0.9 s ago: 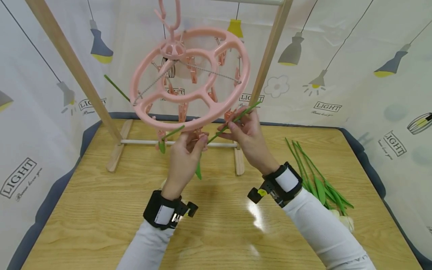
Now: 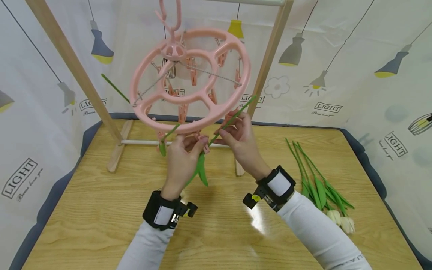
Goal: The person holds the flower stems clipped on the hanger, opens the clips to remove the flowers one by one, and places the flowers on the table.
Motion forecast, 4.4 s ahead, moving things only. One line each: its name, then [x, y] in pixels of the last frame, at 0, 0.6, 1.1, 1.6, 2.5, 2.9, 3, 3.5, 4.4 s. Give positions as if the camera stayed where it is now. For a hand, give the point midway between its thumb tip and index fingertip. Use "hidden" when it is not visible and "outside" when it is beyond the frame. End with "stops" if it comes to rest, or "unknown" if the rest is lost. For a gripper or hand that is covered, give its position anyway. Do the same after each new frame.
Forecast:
white tulip: [210, 143] [211, 144] [212, 143] [215, 145] [257, 133] [286, 122] [291, 122] [313, 120] [350, 132]
right hand: [225, 123] [224, 123] [225, 123] [227, 121] [260, 108] [288, 96] [294, 94] [314, 88] [339, 107]

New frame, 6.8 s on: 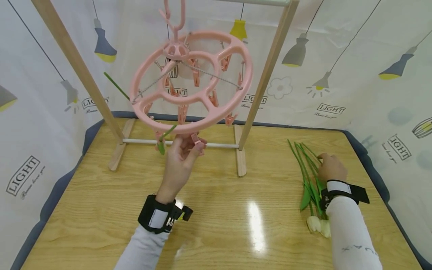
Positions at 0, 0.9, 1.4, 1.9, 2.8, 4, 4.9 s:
white tulip: [329, 178] [326, 181] [329, 183] [335, 186] stops
pink tulip: [162, 138] [162, 138] [162, 138] [162, 138] [162, 138] [177, 143] [197, 150]
left hand: [203, 140] [206, 141] [208, 138] [211, 137] [194, 147] [177, 141] [195, 141]
right hand: [315, 160] [313, 161] [290, 142] [235, 126] [234, 118] [238, 115] [236, 123]

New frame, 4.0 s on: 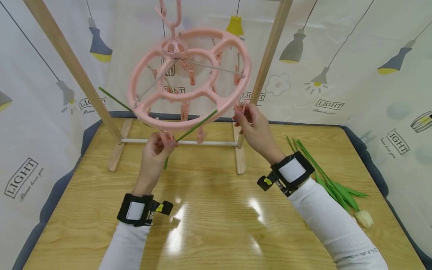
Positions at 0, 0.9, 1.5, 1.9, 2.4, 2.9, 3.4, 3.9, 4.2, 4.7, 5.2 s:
pink tulip: [174, 143] [194, 149] [211, 145] [212, 144] [212, 146] stops
left hand: [176, 140] [193, 140] [209, 138] [211, 139] [210, 139] [209, 138] [207, 141] [202, 139] [202, 139] [201, 139] [199, 139]
right hand: [236, 113] [234, 121] [226, 133] [226, 127] [235, 115] [238, 115] [240, 115] [236, 118] [233, 120] [226, 123] [224, 123]

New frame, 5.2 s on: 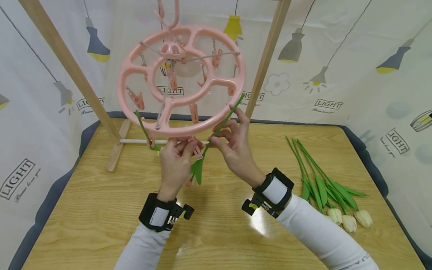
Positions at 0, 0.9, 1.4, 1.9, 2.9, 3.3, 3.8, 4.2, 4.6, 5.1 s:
pink tulip: [207, 147] [231, 139] [258, 132] [282, 124] [346, 132] [360, 143] [364, 154] [355, 167] [343, 173] [337, 178]
right hand: [223, 123] [242, 114] [263, 106] [288, 96] [342, 99] [348, 115] [345, 135] [331, 147] [322, 154] [314, 156]

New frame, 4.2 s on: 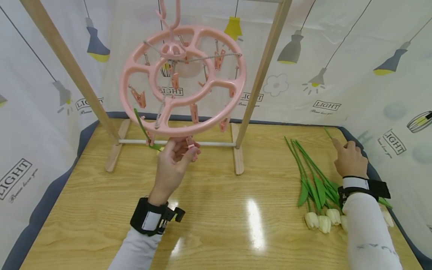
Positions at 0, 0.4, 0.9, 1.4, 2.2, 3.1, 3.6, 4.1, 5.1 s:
pink tulip: [353, 167] [341, 173] [335, 178] [331, 178] [329, 175] [333, 181] stops
left hand: [197, 144] [197, 144] [198, 144] [199, 144] [200, 145] [206, 140] [207, 135] [199, 141] [177, 141]
right hand: [329, 148] [320, 154] [312, 157] [308, 158] [307, 160] [255, 141] [212, 134] [207, 137] [211, 131]

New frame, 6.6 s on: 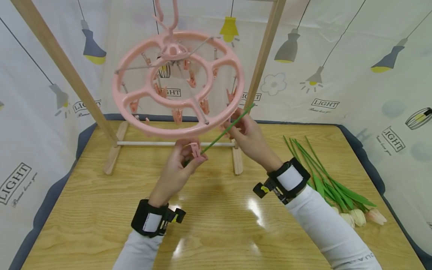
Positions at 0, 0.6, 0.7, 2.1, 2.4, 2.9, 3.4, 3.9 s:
right hand: [225, 117] [240, 119] [238, 119] [237, 123] [235, 123] [230, 126] [227, 125] [232, 122]

